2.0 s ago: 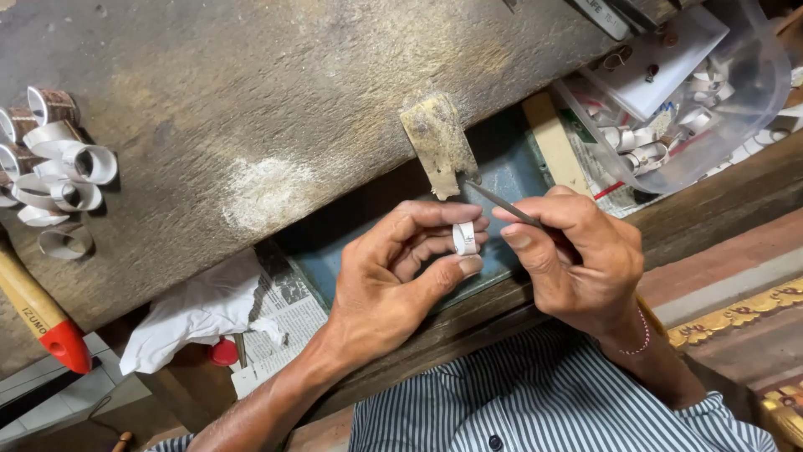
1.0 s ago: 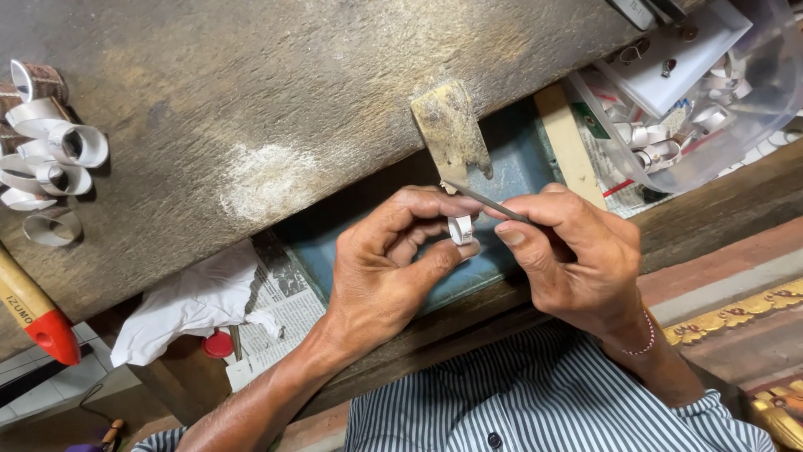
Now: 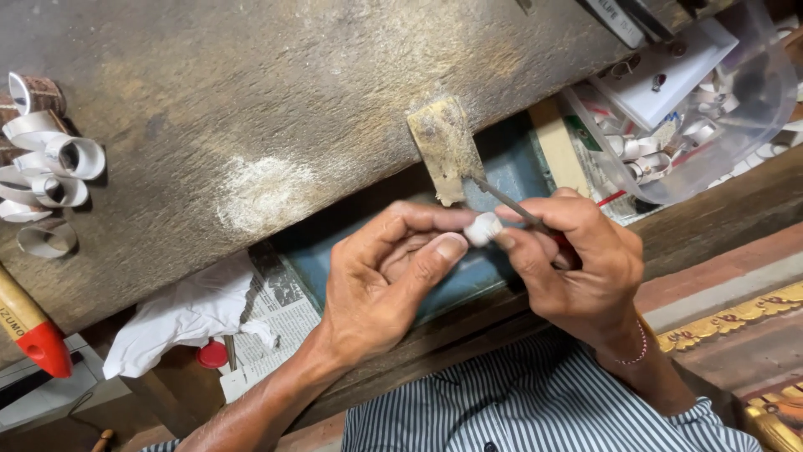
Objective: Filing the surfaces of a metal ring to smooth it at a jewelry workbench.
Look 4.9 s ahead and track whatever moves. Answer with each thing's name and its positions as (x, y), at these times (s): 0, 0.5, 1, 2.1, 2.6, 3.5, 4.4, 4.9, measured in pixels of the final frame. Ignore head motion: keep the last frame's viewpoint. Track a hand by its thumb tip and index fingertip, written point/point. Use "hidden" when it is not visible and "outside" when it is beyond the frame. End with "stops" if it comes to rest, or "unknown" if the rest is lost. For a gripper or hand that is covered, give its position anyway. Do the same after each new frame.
wide silver ring with patterned band: (483, 230) (474, 246) (467, 244) (461, 246) (388, 142) (397, 117) (390, 115) (386, 115)
thin metal needle file: (514, 207) (495, 222) (496, 219) (486, 198) (489, 160) (488, 140) (470, 151) (463, 147)
left hand: (455, 249)/(466, 223) (481, 273)/(463, 241) (480, 270)/(466, 227) (483, 277)/(461, 224) (412, 163)/(392, 108) (417, 146)/(385, 75) (398, 127)/(390, 88) (394, 125)/(387, 86)
right hand: (502, 226)/(512, 208) (489, 231)/(501, 222) (490, 233)/(500, 221) (511, 227)/(502, 195) (525, 215)/(519, 169) (535, 179)/(515, 143) (532, 173)/(493, 149) (532, 167)/(490, 142)

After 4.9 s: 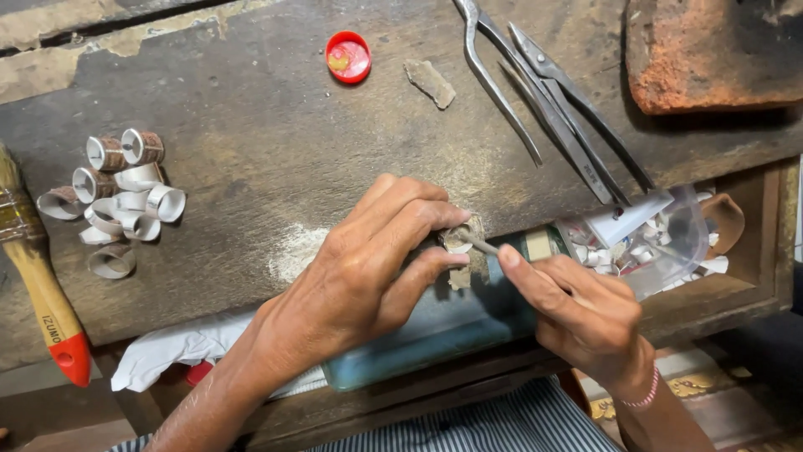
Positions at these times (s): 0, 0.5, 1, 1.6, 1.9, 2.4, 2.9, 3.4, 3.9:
wide silver ring with patterned band: (457, 240) (455, 241) (446, 247) (438, 248) stops
thin metal needle file: (487, 249) (486, 239) (491, 243) (512, 247) (495, 253) (492, 244) stops
left hand: (462, 250)/(460, 220) (460, 250)/(459, 221) (452, 255)/(452, 232) (446, 256)/(443, 236) (440, 252)/(438, 243) (429, 249)/(430, 249) (440, 256)/(440, 245) stops
right hand: (535, 274)/(510, 252) (519, 264)/(509, 241) (518, 272)/(511, 242) (556, 270)/(536, 262) (545, 265)/(509, 258) (531, 260)/(506, 247) (539, 239)/(507, 237) (549, 232)/(503, 234) (550, 234)/(510, 236)

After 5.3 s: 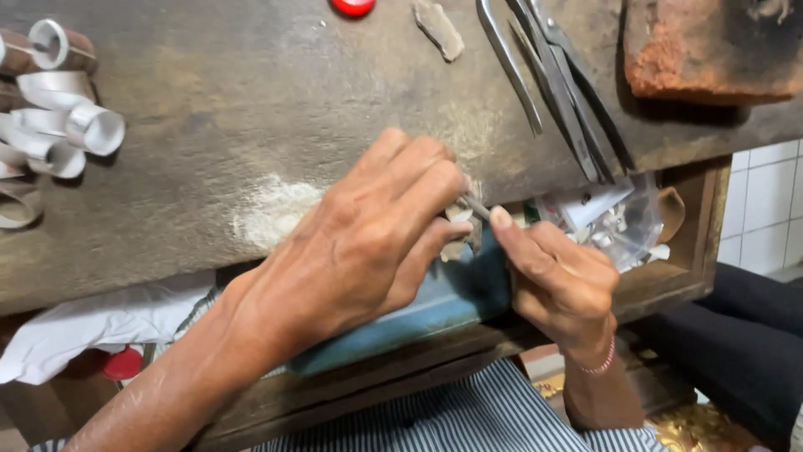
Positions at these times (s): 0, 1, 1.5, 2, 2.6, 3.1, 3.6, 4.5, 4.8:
thin metal needle file: (482, 211) (483, 223) (481, 218) (481, 214) (481, 226) (476, 220) (479, 215) (478, 231) (478, 220)
right hand: (525, 232)/(502, 214) (522, 248)/(502, 227) (515, 247)/(502, 226) (511, 241)/(496, 218) (512, 261)/(497, 233) (506, 255)/(495, 229) (507, 253)/(500, 222) (510, 254)/(497, 236) (500, 252)/(501, 228)

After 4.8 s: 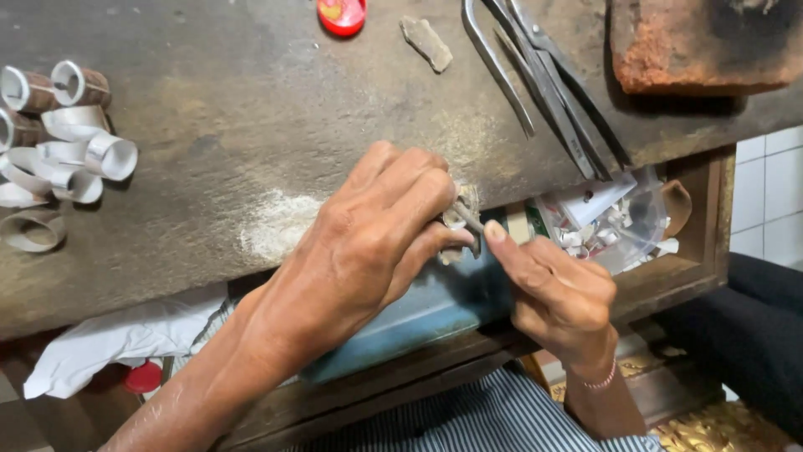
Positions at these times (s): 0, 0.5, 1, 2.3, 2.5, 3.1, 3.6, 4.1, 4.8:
wide silver ring with patterned band: (454, 217) (460, 222) (469, 229) (469, 246) (469, 246) (501, 286) (506, 305) (475, 304) (460, 287)
thin metal needle file: (476, 225) (479, 215) (507, 208) (518, 204) (520, 206) (547, 238) (523, 315) (481, 310) (468, 289)
left hand: (469, 226)/(435, 227) (475, 238)/(440, 226) (482, 264)/(473, 208) (467, 283)/(471, 219) (469, 282)/(472, 213) (484, 308)/(513, 268) (495, 321)/(528, 259) (481, 353)/(479, 305) (463, 307)/(461, 285)
right hand: (500, 256)/(498, 231) (500, 245)/(500, 220) (507, 254)/(536, 226) (524, 241)/(541, 217) (527, 239)/(543, 213) (560, 264)/(551, 244) (512, 307)/(522, 290) (483, 315)/(491, 294) (486, 296)/(482, 277)

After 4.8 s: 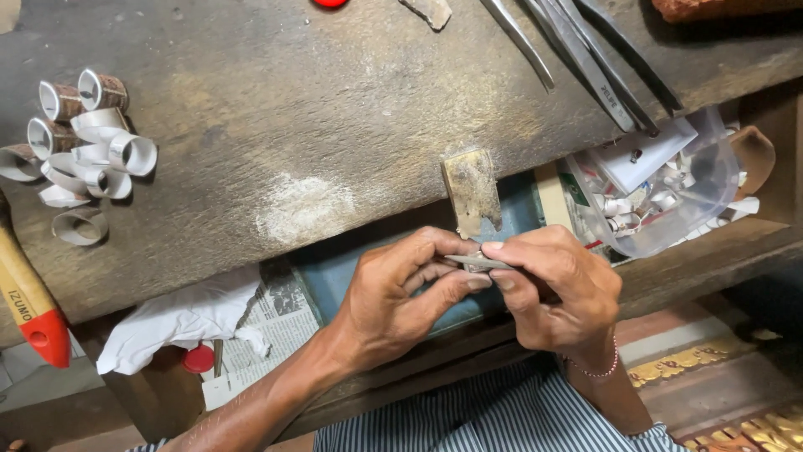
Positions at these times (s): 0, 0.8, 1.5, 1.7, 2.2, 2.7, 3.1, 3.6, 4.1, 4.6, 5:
wide silver ring with patterned band: (474, 261) (462, 248) stops
thin metal needle file: (483, 262) (504, 228) (486, 235) (470, 245) (475, 247) (481, 253) (476, 253) (468, 250) (462, 244) (466, 248) (447, 228)
left hand: (478, 282)/(477, 259) (458, 260)/(458, 241) (458, 257)/(461, 234) (458, 258)/(465, 230) (465, 267)/(473, 255) (452, 257)/(453, 238) (448, 253)/(451, 240) (445, 251)/(455, 239) (452, 260)/(462, 231) (461, 256)/(465, 243) (449, 249)/(455, 236)
right hand: (502, 269)/(498, 248) (528, 253)/(529, 231) (529, 271)/(507, 246) (523, 275)/(497, 252) (526, 281)/(503, 256) (537, 284)/(510, 265) (550, 273)/(502, 266) (542, 270)/(497, 261) (543, 254)/(492, 251) (546, 256)/(494, 256) (529, 246)/(483, 240)

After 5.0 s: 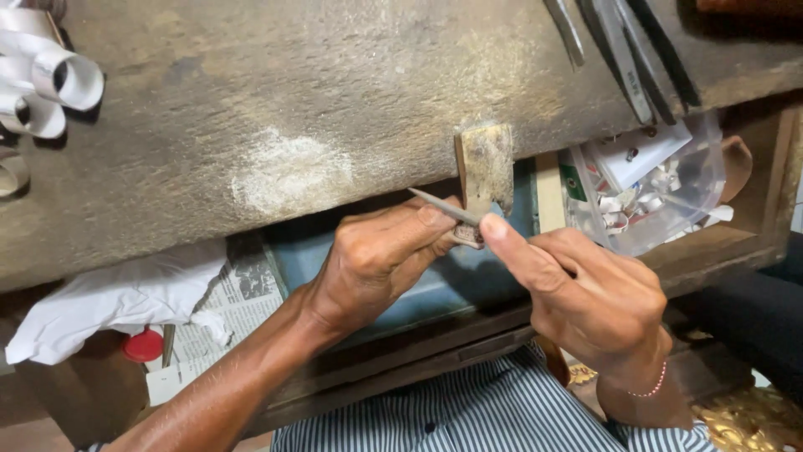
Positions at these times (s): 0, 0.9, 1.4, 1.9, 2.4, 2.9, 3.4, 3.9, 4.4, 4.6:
thin metal needle file: (455, 211) (463, 231) (476, 235) (477, 238) (475, 235) (504, 223) (482, 241) (466, 222) (487, 235) (473, 223)
left hand: (456, 234)/(464, 220) (457, 241)/(472, 224) (465, 241)/(473, 236) (457, 239)/(468, 225) (461, 241)/(474, 232) (459, 243)/(465, 214) (458, 237)/(473, 227) (456, 239)/(472, 223) (460, 241)/(477, 222) (458, 238)/(471, 227)
right hand: (541, 235)/(497, 226) (556, 240)/(501, 238) (553, 246)/(511, 242) (558, 251)/(516, 244) (549, 256)/(513, 243) (550, 256)/(538, 238) (570, 259)/(520, 248) (560, 242)/(504, 230) (568, 256)/(519, 242) (556, 256)/(512, 237)

